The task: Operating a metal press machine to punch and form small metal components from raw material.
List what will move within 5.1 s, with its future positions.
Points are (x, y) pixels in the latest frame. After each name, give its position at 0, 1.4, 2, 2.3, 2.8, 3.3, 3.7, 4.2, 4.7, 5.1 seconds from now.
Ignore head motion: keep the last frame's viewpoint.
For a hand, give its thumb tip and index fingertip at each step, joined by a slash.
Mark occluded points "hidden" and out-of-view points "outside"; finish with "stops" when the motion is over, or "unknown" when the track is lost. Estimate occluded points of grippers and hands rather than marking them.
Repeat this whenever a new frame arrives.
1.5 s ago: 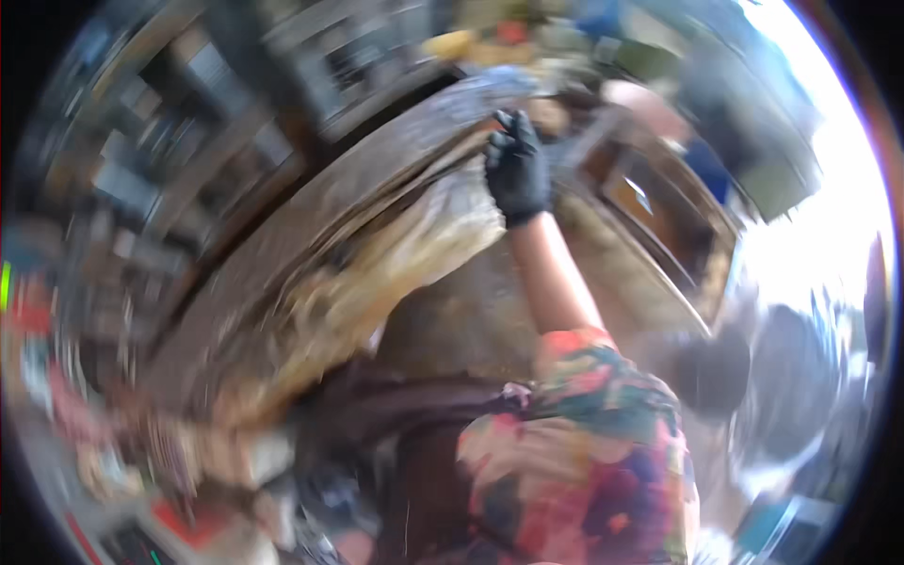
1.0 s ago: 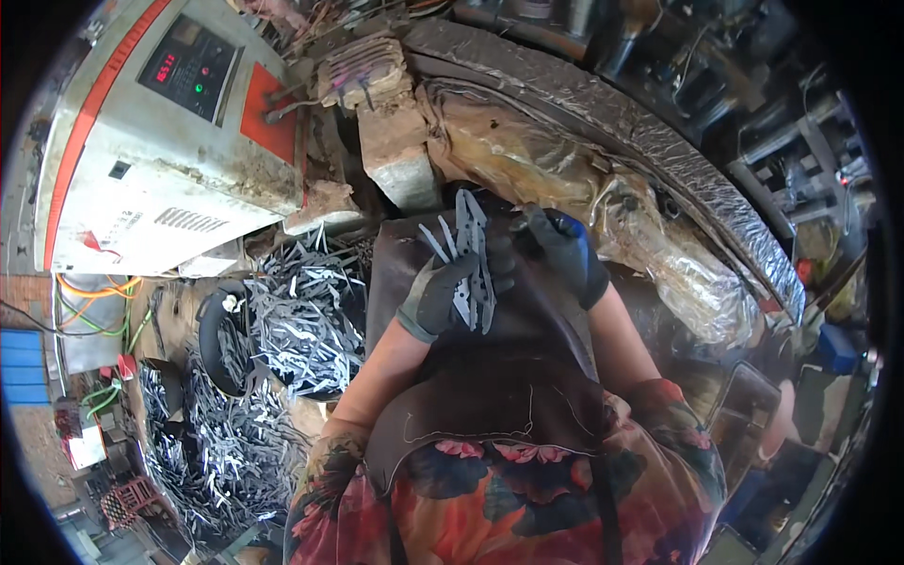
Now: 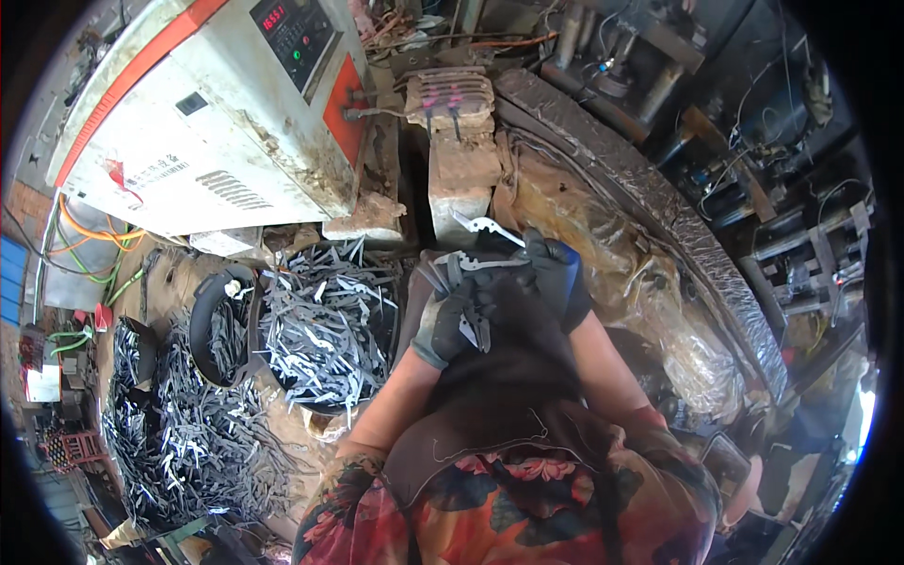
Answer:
bunch of flat metal blanks: (458, 290) (424, 302) (428, 314) (433, 309) (451, 302) (448, 304) (435, 303) (446, 309) (436, 300) (494, 267)
flat metal plier blank: (429, 121) (429, 121) (560, 193) (787, 276) (795, 277) (798, 282) (798, 282) (798, 282) hidden hidden
flat metal plier blank: (487, 227) (478, 115) stops
left hand: (470, 282)/(482, 277) (424, 282)/(425, 285) (410, 275)/(423, 293) (417, 268)/(431, 282) (437, 263)/(449, 277) (431, 261)/(441, 274) (421, 267)/(425, 283) (459, 271)/(464, 283) (431, 258)/(427, 278) (513, 269)/(506, 285)
right hand: (526, 245)/(518, 256) (466, 150)/(449, 183) (564, 238)/(553, 243) (766, 288)/(753, 277) (779, 278)/(772, 275) (780, 321)/(770, 317) (730, 357)/(715, 371) (749, 202)/(742, 195) (753, 413)/(751, 414) (597, 283)/(578, 288)

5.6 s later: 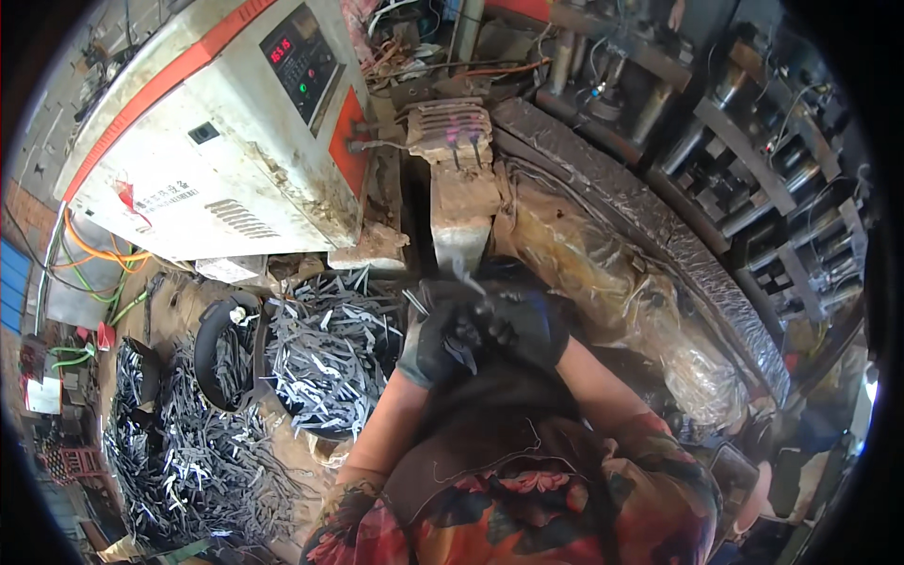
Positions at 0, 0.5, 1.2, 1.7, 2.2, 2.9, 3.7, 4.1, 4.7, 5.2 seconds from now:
bunch of flat metal blanks: (444, 328) (442, 341) (445, 341) (453, 349) (453, 346) (456, 345) (513, 275) (662, 351) hidden hidden
flat metal plier blank: (453, 145) (453, 145) (457, 153) (691, 180) (717, 178) (721, 182) (719, 194) (719, 194) hidden hidden
flat metal plier blank: (470, 284) (436, 169) (431, 144) stops
left hand: (459, 303)/(461, 300) (455, 331)/(464, 324) (453, 335)/(466, 330) (460, 334)/(465, 321) (455, 329)/(462, 322) (461, 330)/(464, 324) (521, 293)/(529, 267) (619, 360)/(636, 338) (732, 414)/(737, 408) (727, 403)/(741, 395)
right hand: (495, 309)/(483, 311) (446, 190)/(430, 196) (472, 160)/(453, 178) (664, 204)/(645, 206) (701, 181)/(684, 175) (700, 187)/(686, 180) (653, 303)/(653, 300) (643, 299)/(636, 294) (659, 335)/(651, 329) (714, 352)/(708, 346)

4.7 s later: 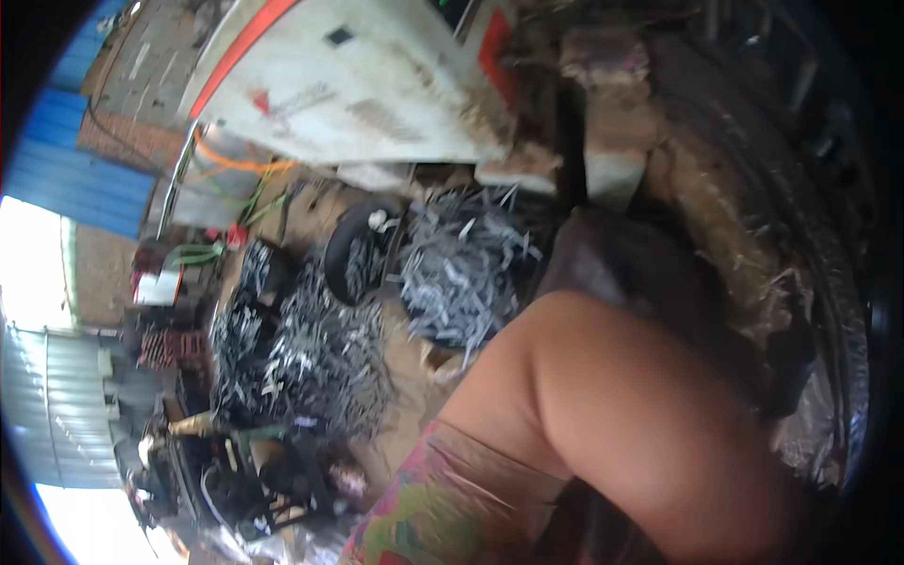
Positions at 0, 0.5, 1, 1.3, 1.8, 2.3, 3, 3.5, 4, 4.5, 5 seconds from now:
bunch of flat metal blanks: hidden hidden (666, 283) (656, 268) (715, 289) (593, 254) (565, 263) (568, 261) (570, 284) (620, 270) (632, 271)
flat metal plier blank: (626, 75) (626, 75) (626, 75) (626, 75) (626, 75) (626, 75) (626, 75) (629, 79) (798, 216) hidden hidden
flat metal plier blank: hidden hidden hidden hidden hidden (659, 264) (607, 89) (606, 72) stops
left hand: (827, 446)/(831, 443) (823, 435)/(835, 434) (677, 305)/(673, 301) (657, 304)/(659, 299) (730, 284)/(743, 273) (612, 254)/(624, 257) (582, 262)/(590, 261) (584, 261)/(592, 262) (595, 271)/(605, 273) (635, 280)/(639, 272) (646, 282)/(648, 271)
right hand: (785, 333)/(779, 324) (826, 377)/(822, 368) unknown

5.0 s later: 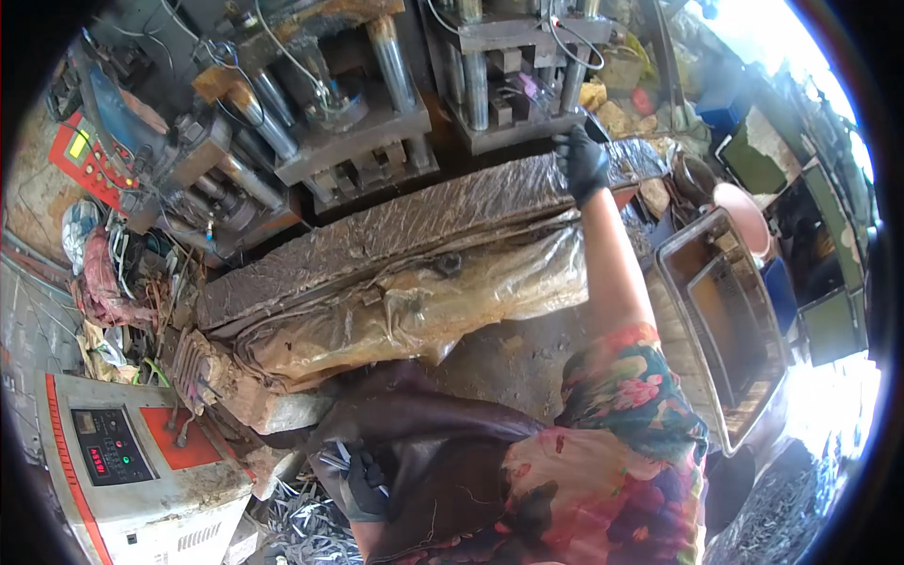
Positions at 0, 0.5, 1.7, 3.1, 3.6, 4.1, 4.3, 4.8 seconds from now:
bunch of flat metal blanks: (346, 463) (331, 478) (327, 469) (321, 494) (326, 492) (323, 495) (325, 490) (342, 491)
flat metal plier blank: (191, 391) (191, 391) (191, 391) (191, 391) (191, 391) (191, 391) (203, 390) (279, 338)
flat metal plier blank: hidden hidden hidden (285, 448) (217, 377) (209, 377) stops
left hand: (359, 454)/(353, 445) (326, 465)/(333, 468) (331, 454)/(340, 457) (312, 482)/(312, 474) (317, 479)/(321, 473) (315, 485)/(313, 471) (317, 479)/(320, 465) (321, 481)/(326, 471)
right hand: (577, 123)/(561, 132) (567, 228)/(574, 250) (522, 194)/(503, 183) (315, 444)/(317, 446) (233, 372)/(239, 386) (227, 398)/(239, 421) (219, 379)/(218, 395) (331, 361)/(334, 367)

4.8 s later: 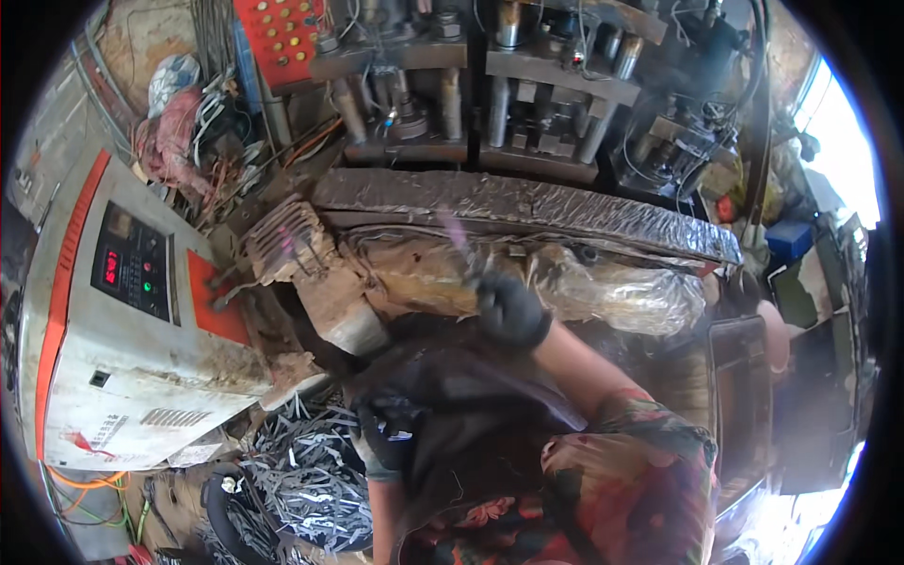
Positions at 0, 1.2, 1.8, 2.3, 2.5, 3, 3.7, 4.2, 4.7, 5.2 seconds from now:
bunch of flat metal blanks: (387, 427) (384, 421) (387, 420) (392, 417) (393, 411) (389, 405) (403, 412) (417, 418) (373, 427) (379, 433)
flat metal plier blank: (458, 237) (543, 131) (543, 131) (543, 131) hidden hidden hidden hidden hidden hidden
flat metal plier blank: hidden hidden hidden hidden hidden hidden hidden hidden (401, 411) (310, 304)
left hand: (369, 409)/(380, 400) (364, 405)/(373, 392) (367, 393)/(376, 400) (369, 389)/(383, 395) (372, 382)/(388, 385) (369, 379)/(380, 375) (368, 378)/(377, 379) (417, 396)/(425, 371) (381, 414)/(404, 402) (375, 423)/(372, 411)
right hand: (482, 283)/(475, 292) (560, 164)/(550, 169) (544, 281)/(545, 285) (680, 181)/(655, 186) (687, 171)/(668, 173) (683, 153)/(678, 156) (748, 290)/(727, 247) (560, 236)/(526, 241) (413, 369)/(407, 365) (345, 311)/(339, 326)

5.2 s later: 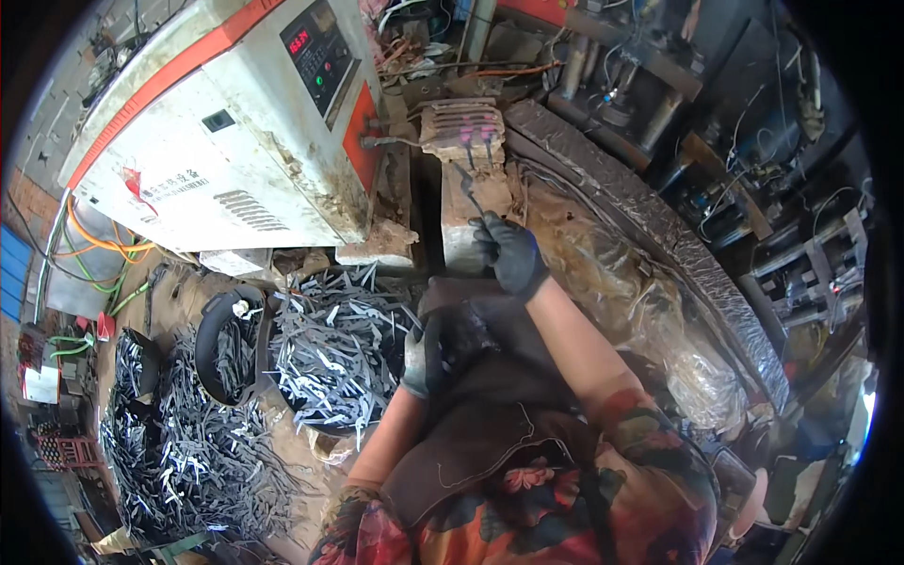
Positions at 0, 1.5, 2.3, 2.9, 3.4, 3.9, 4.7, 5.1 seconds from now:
bunch of flat metal blanks: (441, 339) (433, 344) (440, 337) (430, 338) (431, 337) (463, 331) (519, 321) hidden
flat metal plier blank: (468, 145) hidden (786, 293) (788, 297) (788, 297) hidden hidden hidden
flat metal plier blank: (469, 189) hidden (444, 136) stops
left hand: (444, 328)/(447, 316) (441, 338)/(441, 315) (442, 303)/(449, 310) (433, 304)/(441, 309) (437, 306)/(447, 310) (456, 330)/(458, 306) (509, 332)/(517, 328) (496, 373)/(503, 370)
right hand: (488, 217)/(473, 226) (511, 215)/(505, 219) (773, 288)/(767, 285) (777, 346)/(772, 342) (733, 366)/(721, 377) (725, 199)/(718, 194) (645, 318)/(636, 302) (521, 369)/(507, 354)

